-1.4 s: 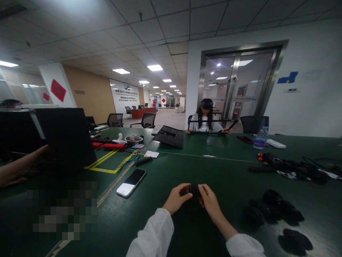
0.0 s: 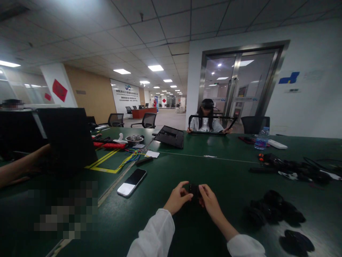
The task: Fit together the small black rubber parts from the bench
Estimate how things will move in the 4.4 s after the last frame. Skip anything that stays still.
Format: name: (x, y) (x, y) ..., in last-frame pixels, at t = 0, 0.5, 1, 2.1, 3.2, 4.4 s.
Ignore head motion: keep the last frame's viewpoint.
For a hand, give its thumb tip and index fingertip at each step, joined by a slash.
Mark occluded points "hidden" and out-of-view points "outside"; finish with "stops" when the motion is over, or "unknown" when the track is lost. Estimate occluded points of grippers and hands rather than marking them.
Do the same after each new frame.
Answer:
left hand: (193, 195)/(189, 182) (191, 192)/(189, 183) (188, 187)/(187, 183) (187, 185)/(189, 192) (188, 187)/(193, 193) (187, 185)/(192, 187)

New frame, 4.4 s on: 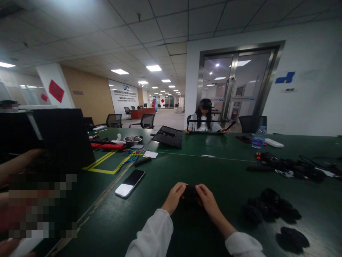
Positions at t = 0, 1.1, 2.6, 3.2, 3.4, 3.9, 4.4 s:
black rubber cup-shaped part: (193, 193) (194, 191) (194, 190) (194, 189) (195, 189) (200, 186) (203, 185)
black rubber ring cap: (187, 192) (187, 190) (186, 191) (185, 190) (184, 189) (181, 186) (180, 184)
left hand: (185, 185)/(190, 186) (190, 191)/(189, 189) (185, 184)/(188, 190) (182, 183)/(188, 190) (181, 182)/(187, 189) (178, 180)/(186, 185) (176, 178)/(183, 182)
right hand: (196, 186)/(195, 191) (197, 185)/(195, 190) (198, 185)/(197, 190) (199, 184)/(197, 188) (200, 184)/(198, 188) (205, 183)/(201, 186) (208, 181)/(204, 184)

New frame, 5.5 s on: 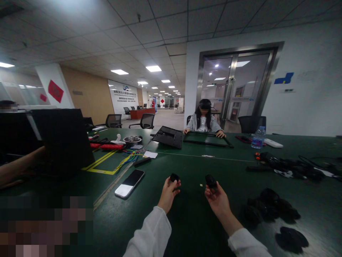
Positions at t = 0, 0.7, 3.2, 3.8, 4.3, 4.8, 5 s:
black rubber cup-shaped part: (211, 182) (212, 182) (298, 196) hidden hidden (318, 215) (318, 215)
black rubber ring cap: (174, 178) (174, 178) (291, 193) hidden hidden (312, 218) (312, 218)
black rubber cup-shaped part: (270, 196) (270, 196) (270, 196) (270, 196) (270, 196) (270, 196) (261, 192)
black rubber ring cap: (265, 194) (265, 194) (265, 194) (265, 194) (265, 194) (265, 194) (257, 191)
left hand: (177, 180)/(175, 177) (177, 182)/(173, 174) (182, 185)/(184, 182) stops
right hand: (215, 184)/(212, 183) (215, 182)/(211, 182) (290, 190)/(300, 195) unknown

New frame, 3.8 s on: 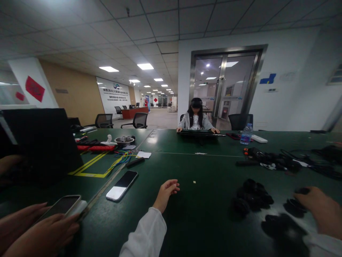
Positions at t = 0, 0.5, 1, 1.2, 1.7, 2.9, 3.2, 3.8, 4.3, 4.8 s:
black rubber cup-shaped part: (251, 185) (251, 185) (251, 185) (248, 185) (241, 162) (185, 189) (185, 188) stops
black rubber ring cap: (246, 184) (246, 184) (246, 184) (245, 185) (234, 160) (178, 190) (178, 189) (181, 186) stops
left hand: (175, 184)/(177, 181) (175, 184)/(177, 181) (175, 183)/(177, 181) (175, 184)/(177, 181) (176, 183)/(178, 181) (184, 196)/(184, 183) (183, 194)/(183, 182) (183, 191)/(183, 183) (183, 188)/(183, 182) (184, 195)/(184, 181)

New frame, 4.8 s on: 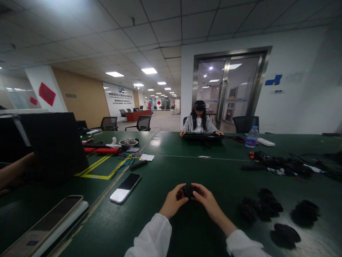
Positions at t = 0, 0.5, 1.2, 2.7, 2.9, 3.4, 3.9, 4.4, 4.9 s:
left hand: (188, 199)/(187, 184) (188, 197)/(187, 187) (187, 194)/(186, 185) (183, 189)/(185, 192) (185, 192)/(186, 189) (186, 201)/(187, 186) (188, 197)/(186, 188) (185, 190)/(185, 191) (179, 185)/(183, 191)
right hand: (195, 191)/(192, 185) (195, 192)/(192, 185) (194, 194)/(191, 184) (192, 199)/(190, 189) (193, 197)/(191, 188) (194, 196)/(192, 187) (194, 195)/(192, 186) (195, 195)/(193, 186) (197, 191)/(196, 184)

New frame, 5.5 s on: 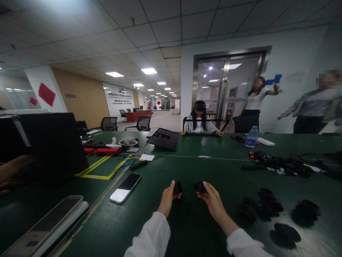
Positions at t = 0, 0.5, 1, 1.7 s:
black rubber cup-shaped part: (200, 187) (208, 185) (208, 182) (202, 186)
black rubber ring cap: (177, 188) (177, 186) (178, 185) (185, 190)
left hand: (173, 181)/(181, 189) (172, 180)/(181, 188) (174, 181)/(179, 185) (187, 198)/(186, 186)
right hand: (205, 183)/(202, 183) (212, 181)/(207, 182) (211, 181)/(209, 179) (204, 182)/(198, 185)

